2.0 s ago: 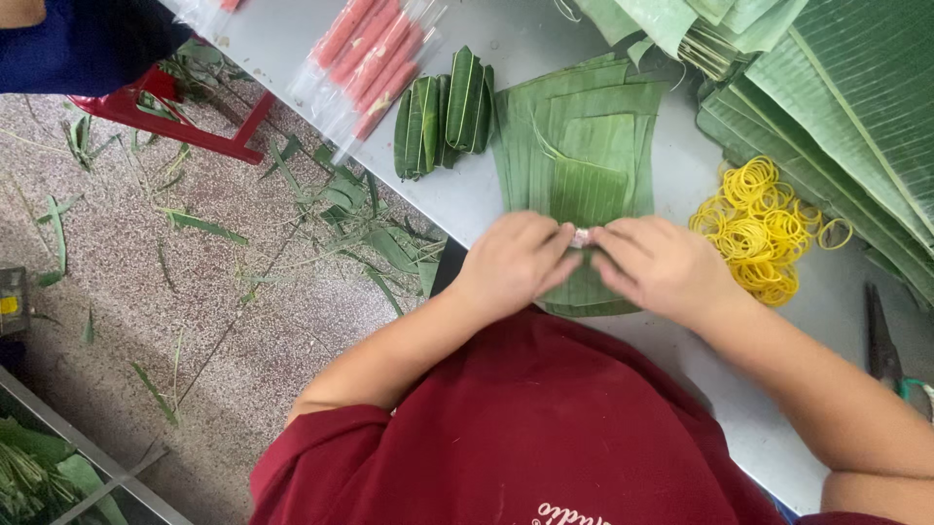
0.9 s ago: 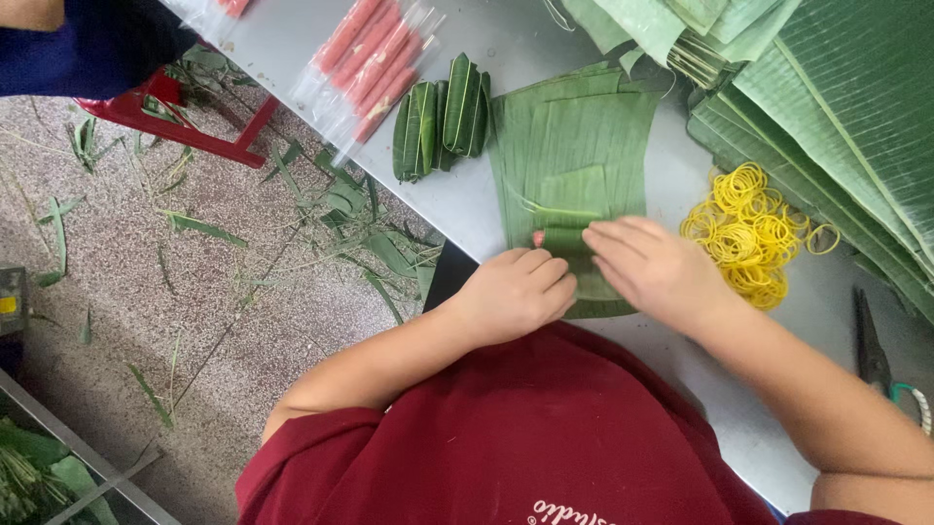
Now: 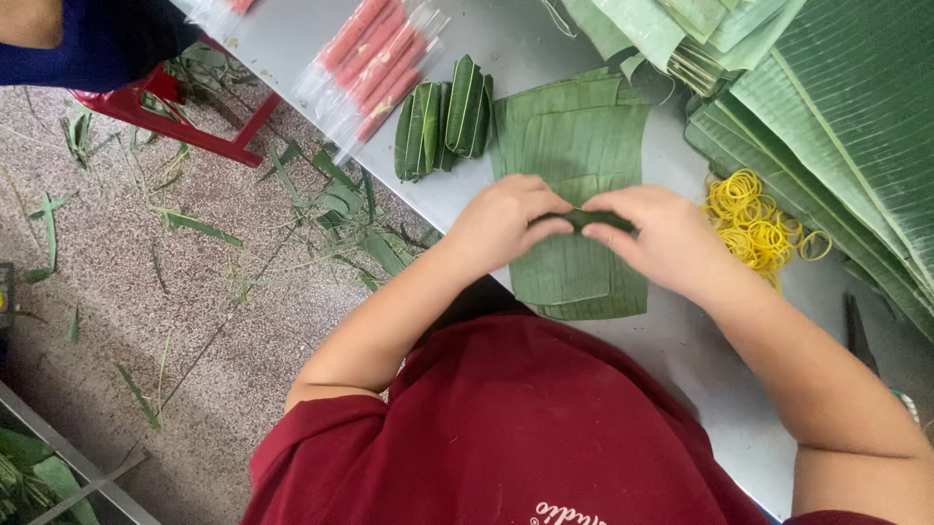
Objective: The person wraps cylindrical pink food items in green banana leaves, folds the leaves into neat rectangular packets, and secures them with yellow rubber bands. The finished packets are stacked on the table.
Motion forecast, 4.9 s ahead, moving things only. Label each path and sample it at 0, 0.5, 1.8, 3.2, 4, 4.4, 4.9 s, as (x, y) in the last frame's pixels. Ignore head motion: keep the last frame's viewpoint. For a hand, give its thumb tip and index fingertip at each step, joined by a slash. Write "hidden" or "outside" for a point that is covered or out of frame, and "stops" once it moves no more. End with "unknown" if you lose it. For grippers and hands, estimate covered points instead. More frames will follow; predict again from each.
banana leaf packet: (581, 220) (578, 174) (558, 221) (584, 252) (603, 275) (614, 281) (571, 242)
yellow rubber band: hidden hidden hidden hidden hidden (672, 252) (578, 258)
left hand: (568, 230)/(566, 210) (570, 187)/(569, 159) (565, 241)/(553, 212) (569, 311)/(573, 203) (597, 326)/(601, 221) (599, 344)/(618, 229) (568, 292)/(562, 186)
right hand: (588, 235)/(589, 207) (590, 189)/(587, 161) (571, 280)/(560, 224) (615, 238)/(613, 195) (761, 217)/(770, 213) (695, 251)/(696, 242) (603, 309)/(599, 308)

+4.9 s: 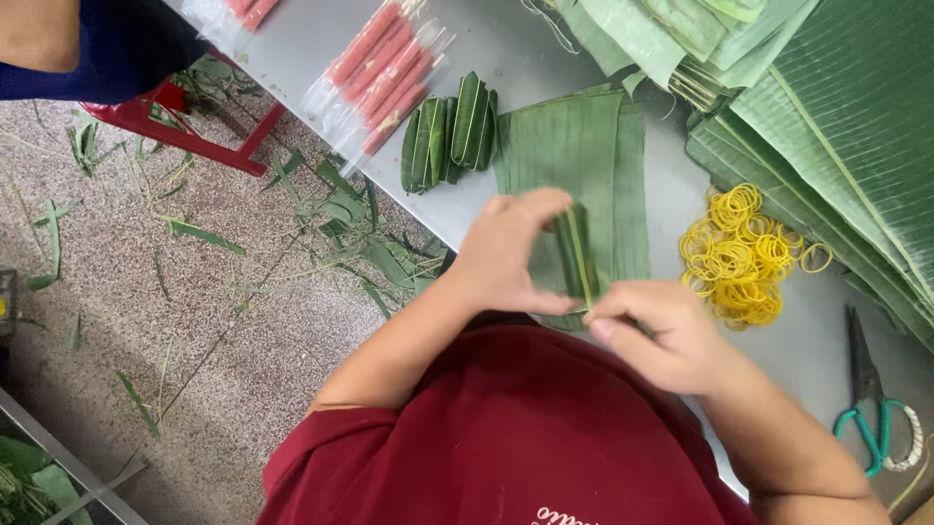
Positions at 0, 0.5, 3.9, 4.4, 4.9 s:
banana leaf packet: (575, 254) (515, 190) (496, 130) stops
yellow rubber band: (582, 270) (506, 187) hidden hidden hidden
left hand: (573, 304)/(567, 199) (547, 243)/(518, 157) outside unknown
right hand: (607, 320)/(604, 319) (629, 343)/(597, 330) outside/(636, 2) unknown

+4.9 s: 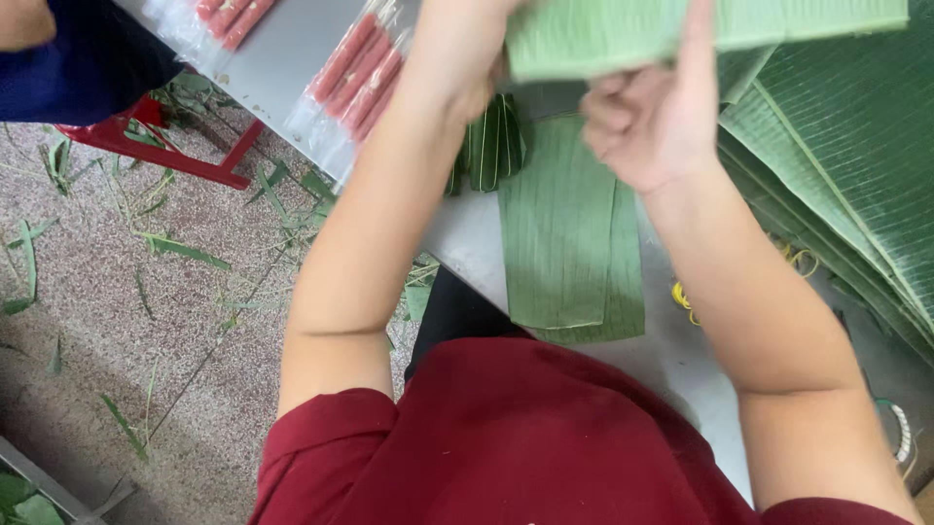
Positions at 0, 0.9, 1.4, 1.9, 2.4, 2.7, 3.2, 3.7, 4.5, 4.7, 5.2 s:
banana leaf packet: (489, 149) (489, 149) (489, 149) (489, 149) (489, 149) (489, 149) (472, 96) (484, 100) stops
large banana leaf sheet: (715, 22) (752, 25) (752, 25) (752, 25) (752, 25) (752, 25) (752, 25) (752, 25) (752, 25) (752, 25) hidden
banana leaf wrapper: hidden (401, 93) (549, 299) (569, 291) (696, 149) (573, 222) (591, 211) (561, 222) (567, 239) (567, 239) (570, 230)
pink sausage in plastic: hidden hidden hidden hidden hidden hidden hidden (381, 65) (563, 263) (561, 255) (554, 249)
bunch of banana leaf packets: (473, 155) (473, 155) (473, 155) (473, 155) (473, 155) (473, 155) (454, 92) stops
bunch of plastic-wrapped pink sausages: (358, 79) (358, 79) (358, 79) (358, 79) (358, 79) (358, 79) (335, 46) (350, 58) stops
left hand: outside (464, 170)/(472, 146) (520, 219)/(549, 221) (565, 263)/(543, 256) (384, 262)/(370, 240) (532, 187)/(430, 108) (492, 140)/(447, 54) (374, 86)/(365, 82) (526, 254)/(526, 264) (540, 253)/(523, 262) (560, 246)/(559, 220)
right hand: (687, 11)/(611, 52) outside/(599, 39) (554, 315)/(528, 281) (582, 251)/(598, 249) (717, 190)/(724, 165) (566, 281)/(539, 261) (580, 266)/(559, 251) (555, 285)/(531, 257) (599, 269)/(603, 286) (584, 258)/(598, 262) (576, 256)/(575, 238)

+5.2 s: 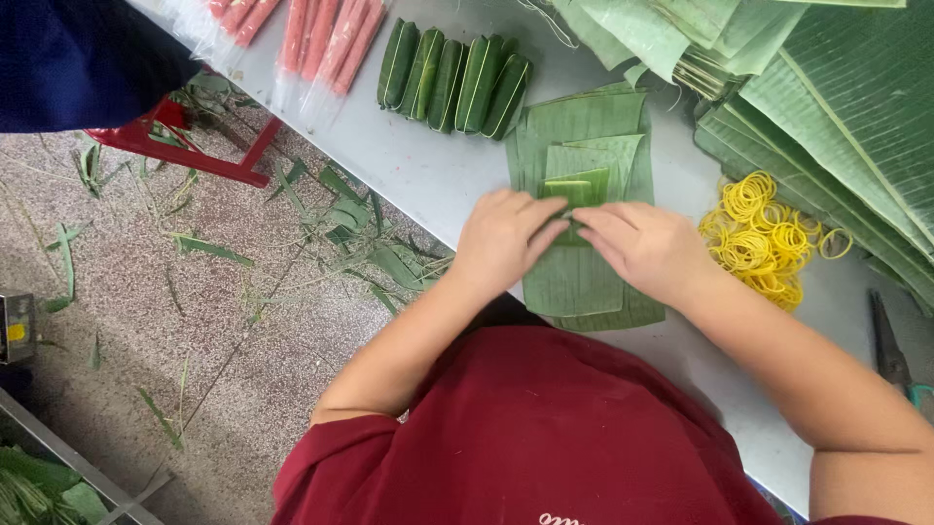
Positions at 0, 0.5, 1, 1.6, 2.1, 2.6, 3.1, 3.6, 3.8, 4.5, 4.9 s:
banana leaf wrapper: (574, 213) (571, 191) (568, 219) (569, 242) (578, 232) (577, 224) (570, 184) (564, 212) (556, 242) (589, 266) (567, 296)
pink sausage in plastic: (557, 233) (548, 228) (540, 223) hidden hidden hidden hidden hidden hidden hidden hidden
left hand: (564, 230)/(562, 203) (556, 208)/(556, 189) (533, 309)/(554, 284) (549, 280)/(547, 258) (567, 236)/(567, 217) (564, 237)/(565, 218) (558, 202)/(553, 170) (574, 224)/(566, 174) (575, 251)/(579, 217) (566, 327)/(570, 197) (563, 314)/(581, 250)
right hand: (580, 239)/(579, 220) (582, 217)/(582, 194) (593, 242)/(581, 214) (598, 286)/(581, 238) (588, 265)/(587, 231) (585, 248)/(589, 225) (591, 211)/(582, 180) (604, 229)/(603, 165) (589, 238)/(573, 186) (590, 316)/(586, 237) (557, 330)/(554, 277)

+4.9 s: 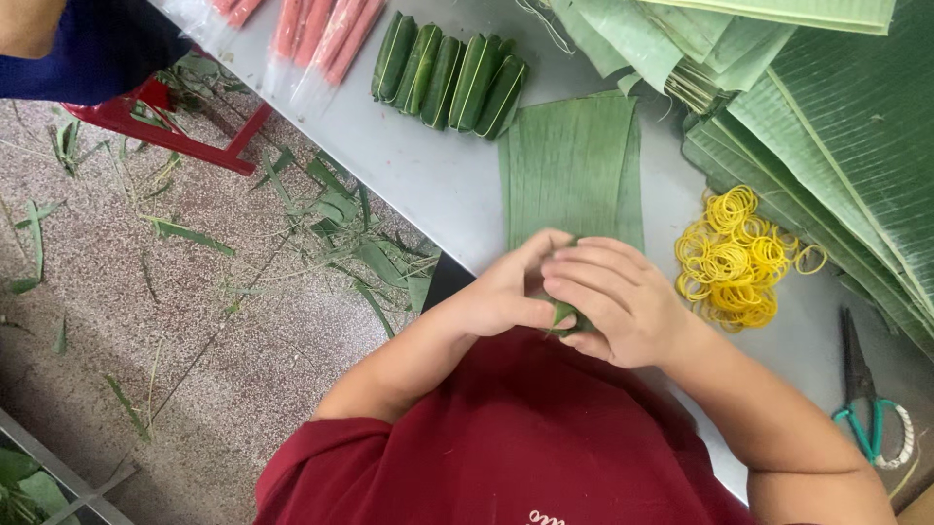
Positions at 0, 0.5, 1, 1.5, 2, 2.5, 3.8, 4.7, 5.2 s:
large banana leaf sheet: (788, 12) (788, 12) (788, 12) (788, 12) (788, 12) (788, 12) (788, 12) (788, 12) (686, 33)
banana leaf wrapper: (566, 299) (580, 299) (594, 299) (620, 298) (605, 305) (587, 258) (592, 287) (479, 172) (461, 126)
yellow rubber band: hidden hidden hidden hidden hidden (625, 257) (626, 245) (493, 168) hidden
left hand: (562, 317)/(580, 254) (545, 260)/(585, 269) (570, 335)/(602, 249) (598, 333)/(615, 253) (589, 358)/(612, 250) (577, 335)/(610, 213) (598, 317)/(575, 249) (497, 225)/(476, 114) (447, 96)/(454, 50)
right hand: (557, 332)/(557, 278) (554, 278)/(557, 249) (606, 259)/(586, 247) (635, 248)/(612, 246) (774, 217)/(767, 214) (635, 247)/(633, 249) (611, 267)/(602, 201) (605, 126)/(578, 118) (629, 59)/(616, 77)

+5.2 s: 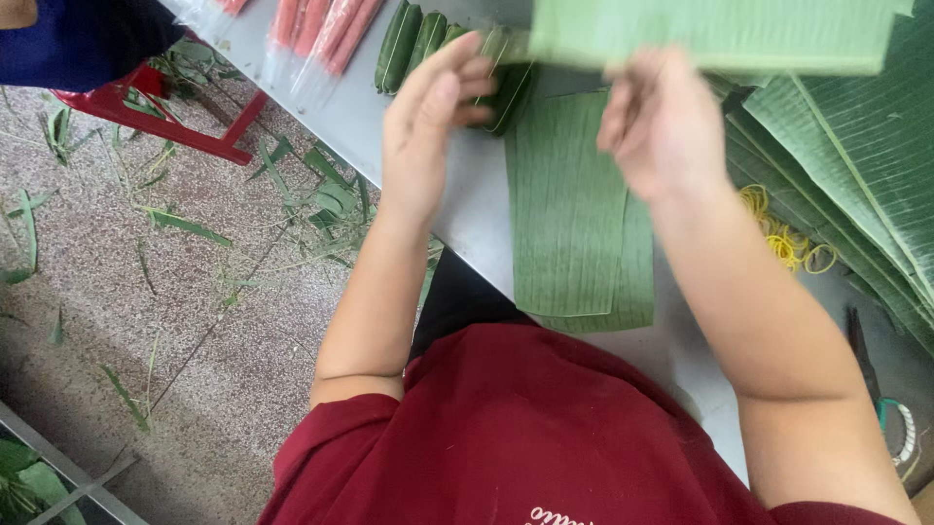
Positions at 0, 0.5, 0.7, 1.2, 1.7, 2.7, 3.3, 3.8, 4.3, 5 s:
large banana leaf sheet: (708, 32) (644, 79) (799, 43) stops
banana leaf wrapper: (470, 124) (453, 75) stops
banana leaf piece: hidden hidden (214, 85) (650, 158) (557, 297) (572, 208) (575, 222) (576, 225) (581, 211) (564, 231)
pink sausage in plastic: hidden hidden hidden hidden hidden hidden (572, 246) (576, 247) (560, 242) (537, 234)
left hand: (453, 92)/(461, 44) (506, 102)/(539, 95) (268, 84)/(283, 65) (564, 208)/(577, 194) (586, 256)/(597, 246) unknown
right hand: (640, 55)/(627, 74) (705, 104)/(688, 123) (846, 26)/(810, 47) (611, 172)/(597, 137) (574, 242)/(601, 227) (546, 280)/(541, 236) (616, 248)/(613, 269) (592, 286)/(588, 248) (592, 252)/(595, 226) (587, 253)/(580, 227)

